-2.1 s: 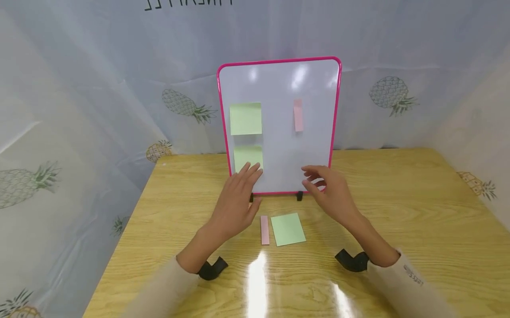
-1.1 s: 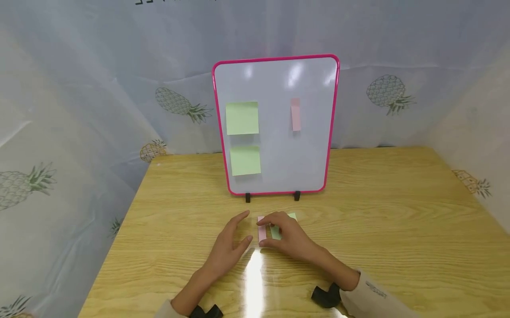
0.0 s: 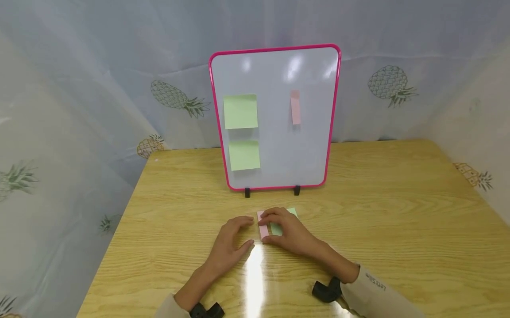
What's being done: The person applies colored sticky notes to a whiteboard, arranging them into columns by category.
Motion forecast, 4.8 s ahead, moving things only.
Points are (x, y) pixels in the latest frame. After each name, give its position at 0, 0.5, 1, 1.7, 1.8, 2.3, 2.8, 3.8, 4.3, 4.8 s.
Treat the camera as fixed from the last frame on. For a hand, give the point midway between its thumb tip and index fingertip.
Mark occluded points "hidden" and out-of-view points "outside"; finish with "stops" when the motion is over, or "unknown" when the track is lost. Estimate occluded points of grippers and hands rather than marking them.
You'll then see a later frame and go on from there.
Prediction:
left hand: (252, 234) (253, 238) (252, 238) (258, 244) (260, 245) (264, 251) stops
right hand: (261, 236) (260, 234) (258, 235) (261, 220) (262, 217) (260, 223) (263, 217) (265, 213) (266, 210) (264, 215)

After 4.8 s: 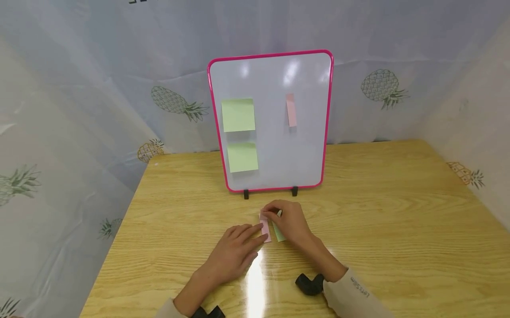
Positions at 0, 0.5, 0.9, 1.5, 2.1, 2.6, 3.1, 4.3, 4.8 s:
pink sticky note strip: (263, 217) (264, 214) (264, 210) (272, 191) (290, 183) (298, 173) (295, 163) (293, 155) (295, 151)
left hand: (263, 248) (263, 250) (263, 250) (263, 250) (262, 249) (265, 218) (266, 182) (272, 170) (279, 160)
right hand: (263, 214) (264, 209) (264, 204) (278, 190) (296, 185) (304, 176) (302, 167) (301, 163) (300, 157)

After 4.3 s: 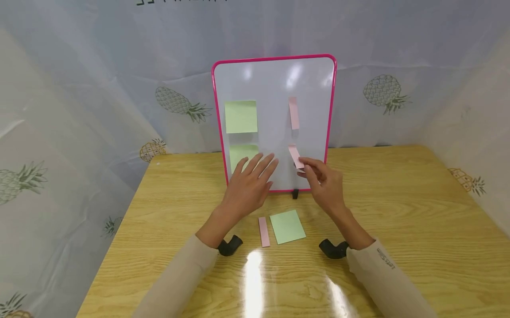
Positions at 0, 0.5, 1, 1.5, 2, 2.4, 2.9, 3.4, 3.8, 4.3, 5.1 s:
left hand: (274, 172) (281, 162) (286, 159) (287, 158) (288, 153) (286, 152) (286, 150) (287, 148) (287, 148) (288, 150) (291, 150)

